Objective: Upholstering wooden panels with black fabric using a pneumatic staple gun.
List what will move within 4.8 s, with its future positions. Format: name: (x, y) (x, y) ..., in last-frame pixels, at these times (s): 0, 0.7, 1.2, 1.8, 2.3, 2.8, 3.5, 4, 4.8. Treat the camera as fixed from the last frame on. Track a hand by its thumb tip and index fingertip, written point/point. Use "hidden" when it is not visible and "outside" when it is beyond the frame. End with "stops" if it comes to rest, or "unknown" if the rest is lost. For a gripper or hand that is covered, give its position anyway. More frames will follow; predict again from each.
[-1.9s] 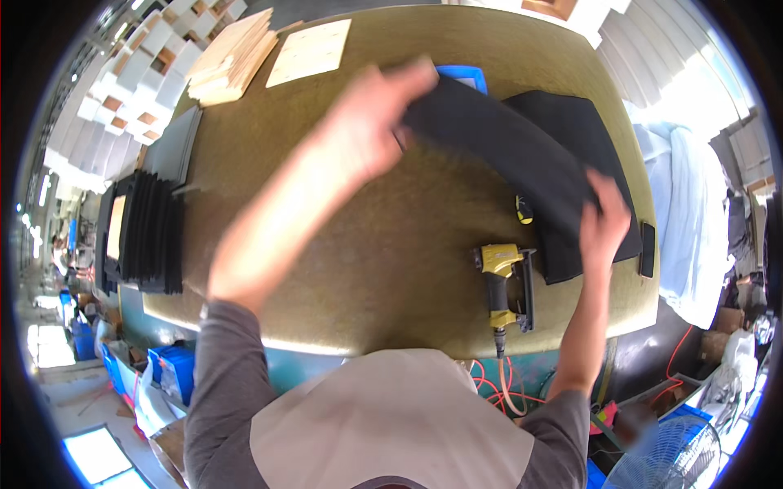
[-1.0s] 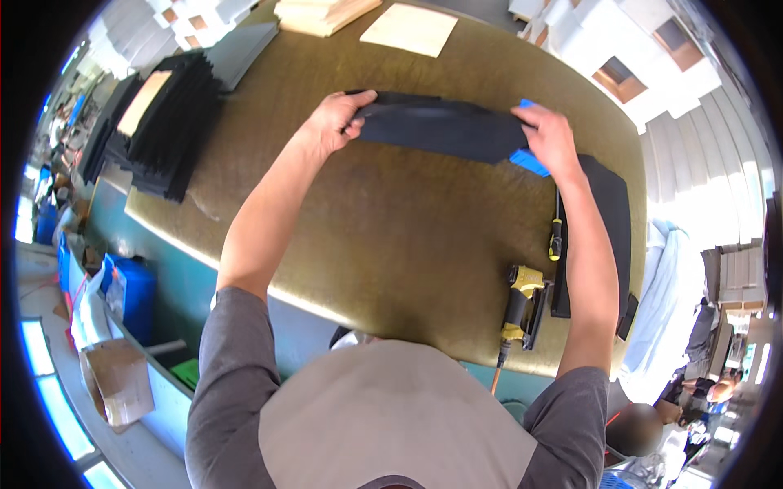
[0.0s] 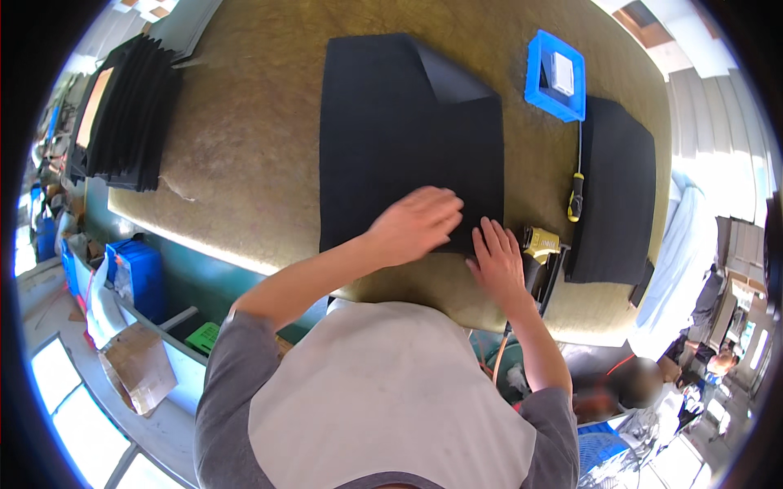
black fabric sheet: (411, 147) (413, 144) (437, 171) (434, 158) (438, 158) (436, 152) (416, 152) stops
plywood panel: outside outside outside outside outside outside (416, 129) (410, 134) (407, 129)
left hand: (440, 242)/(458, 217) (481, 279)/(502, 255) (491, 288)/(509, 268) (486, 286)/(507, 259) (487, 286)/(508, 260) (487, 282)/(507, 257) (475, 288)/(490, 265) stops
right hand: (471, 262)/(476, 230) (489, 56)/(492, 46) outside (468, 9)/(507, 18) outside outside (507, 201)/(504, 187) (487, 199)/(485, 187) (485, 193)/(481, 183)

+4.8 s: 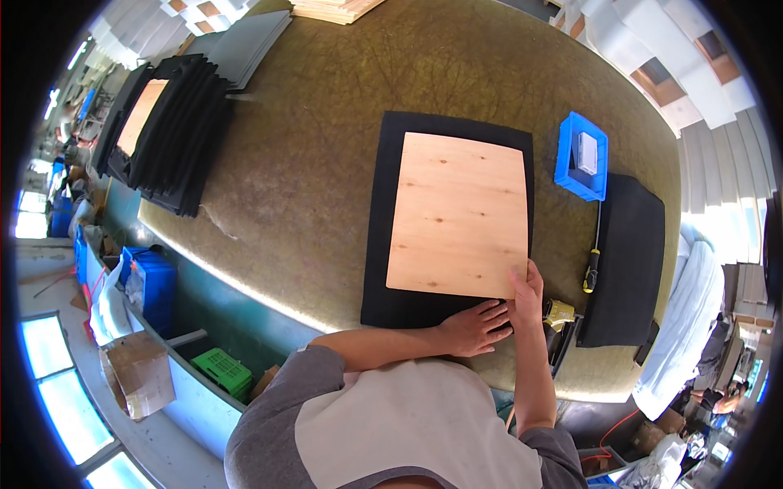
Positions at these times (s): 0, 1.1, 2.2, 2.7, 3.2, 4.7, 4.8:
black fabric sheet: (448, 222) (445, 223) (448, 244) (448, 245) (448, 246) (439, 239) (441, 239)
plywood panel: (460, 214) (454, 217) (453, 236) (456, 239) (455, 241) (447, 237) (450, 237)
yellow pneumatic staple gun: (559, 325) (559, 325) (559, 325) (556, 334) (554, 214) (456, 172) (447, 170)
left hand: (493, 350)/(509, 330) (487, 350)/(505, 336) (499, 224)/(500, 196) (504, 221)/(502, 198) (505, 218)/(501, 195) (406, 183)/(412, 167) (407, 183)/(413, 168)
right hand: (513, 267)/(510, 257) (502, 273)/(518, 276) (516, 196)/(512, 188) (536, 352)/(565, 334) (546, 228)/(545, 220) (460, 192)/(462, 192) (453, 187)/(454, 186)

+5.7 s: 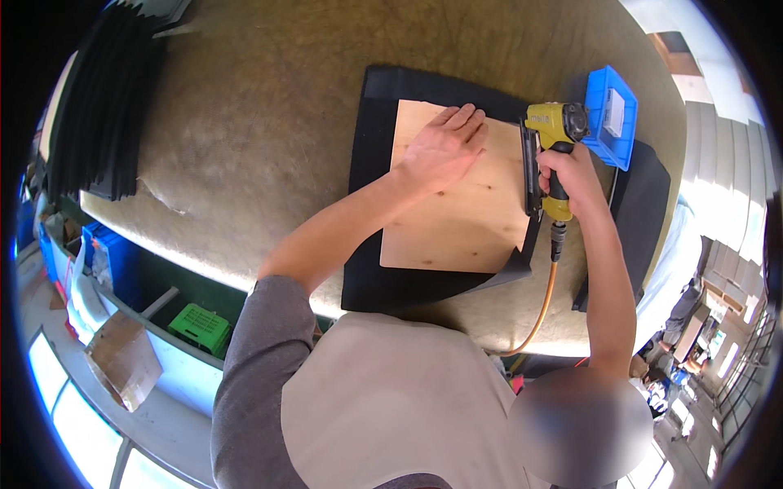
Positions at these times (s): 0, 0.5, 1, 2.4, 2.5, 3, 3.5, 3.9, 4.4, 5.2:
black fabric sheet: (445, 191) (447, 190) (450, 188) (445, 167) (443, 168) (444, 167) (447, 166) (454, 169) (450, 162) (452, 162)
plywood panel: (455, 189) (456, 190) (462, 187) (452, 165) (449, 165) (453, 162) (457, 159) stops
yellow pneumatic staple gun: (552, 153) (515, 132) (580, 219) (596, 263) (596, 263) (585, 280) (538, 271) (534, 252) (499, 212) (443, 241)
left hand: (478, 152)/(482, 127) (470, 151)/(475, 133) (466, 156)/(469, 141) (494, 245)/(514, 203) (492, 243)/(512, 205) (509, 225)/(518, 207) (511, 211)/(529, 198) (399, 244)/(393, 212) (391, 228)/(375, 214) (396, 206)/(386, 204)
right hand: (539, 155)/(538, 152) (503, 139)/(508, 144) (557, 217)/(572, 207) (505, 232)/(513, 226) (545, 238)/(563, 228) (562, 281)/(569, 263) (523, 273)/(523, 277) (520, 257)/(525, 258) (494, 226)/(497, 214) (446, 263)/(446, 246)

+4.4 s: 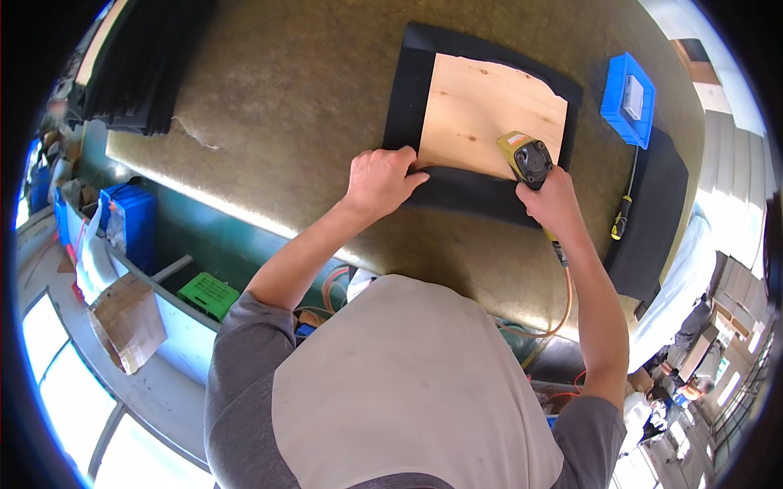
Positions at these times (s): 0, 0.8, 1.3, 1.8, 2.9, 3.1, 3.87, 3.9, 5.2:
black fabric sheet: (483, 122) (487, 119) (485, 121) (490, 124) (443, 151) (423, 175) (453, 200) (453, 202) (445, 211)
plywood panel: (493, 117) (493, 117) (498, 116) (501, 119) (444, 136) (416, 168) (448, 196) (447, 195) (439, 209)
yellow pneumatic staple gun: (529, 169) (473, 189) (548, 247) (528, 227) (585, 263) stops
left hand: (422, 181)/(408, 165) (430, 158)/(420, 155) (488, 182)/(497, 130) (491, 169)/(502, 140) (410, 116)/(400, 80) (375, 171)/(352, 137) (442, 141)/(449, 120) (451, 133)/(458, 113) (521, 160)/(527, 159)
right hand: (523, 186)/(526, 177) (475, 215)/(476, 199) (531, 258)/(532, 251) (512, 244)/(515, 239) unknown

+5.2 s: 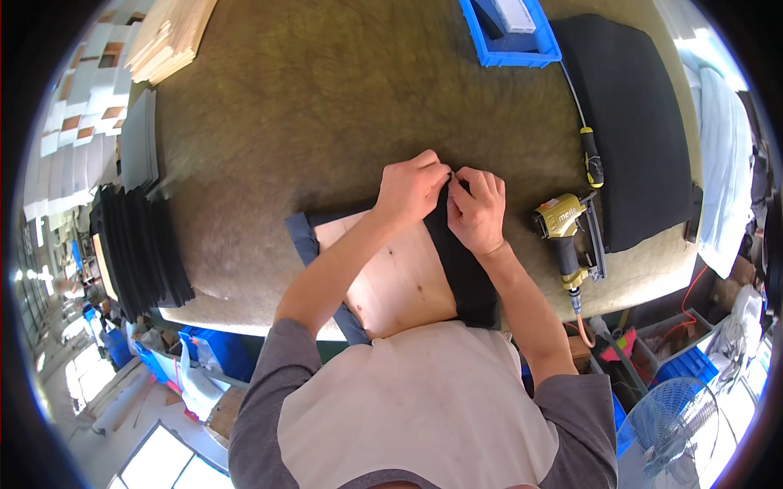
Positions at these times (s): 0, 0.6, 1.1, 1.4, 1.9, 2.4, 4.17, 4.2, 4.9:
plywood panel: (389, 271) (395, 272) (404, 266) (404, 264) (394, 268) (394, 268) (402, 278) (403, 277) (403, 290)
yellow pneumatic staple gun: (568, 238) (573, 229) (510, 206) (504, 207) (484, 176) (487, 193) (496, 196) (462, 208) (313, 277)
left hand: (442, 176)/(447, 171) (460, 213)/(457, 184) (470, 212)/(466, 187) (469, 212)/(466, 194) (319, 229)/(302, 219) (328, 235)/(323, 231) (354, 266)/(347, 249) stops
right hand: (454, 193)/(450, 180) (564, 262)/(592, 223) (506, 224)/(509, 230) (500, 226)/(505, 231) (470, 209)/(466, 174) (342, 208)/(337, 203) (522, 190)/(531, 162) (504, 200)/(508, 176) (377, 261)/(381, 253)

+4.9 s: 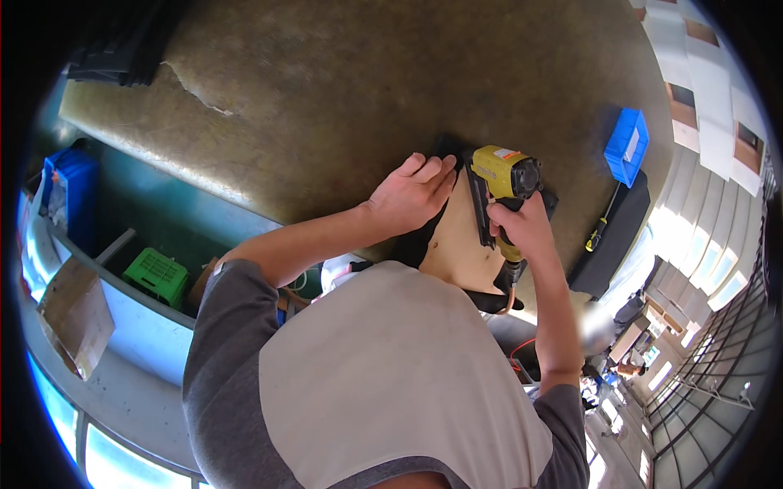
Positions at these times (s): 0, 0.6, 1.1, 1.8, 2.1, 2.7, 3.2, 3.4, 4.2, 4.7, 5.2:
black fabric sheet: (477, 226) (477, 222) (465, 227) (463, 224) (470, 224) (465, 222) (454, 223) (453, 222) (462, 216) (462, 155) (450, 205)
plywood panel: (467, 238) (478, 225) (465, 228) (461, 228) (465, 228) (462, 226) (455, 226) (452, 225) (464, 220) (474, 152) (457, 216)
yellow pneumatic staple gun: (502, 193) (532, 247) (525, 247) (536, 220) (534, 214) (533, 269) (539, 265) (567, 244) (583, 227) (591, 237) (591, 237)
left hand: (437, 194)/(448, 169) (461, 188)/(478, 167) (490, 190)/(498, 182) (474, 213)/(487, 194) (459, 201)/(473, 179) (514, 195)/(529, 184) (511, 213)/(522, 200) (506, 220)/(518, 199) (466, 246)/(473, 222) (476, 153)/(479, 124) (464, 245)/(478, 238)
right hand: (491, 206)/(490, 200) (513, 257)/(512, 255) (506, 263)/(507, 256) (514, 228)/(512, 223) (508, 224)/(505, 222) (509, 278)/(507, 279) (516, 274)/(516, 271) (540, 247)/(542, 241) (562, 232)/(572, 227) (491, 212)/(520, 197) (529, 189)/(536, 183)

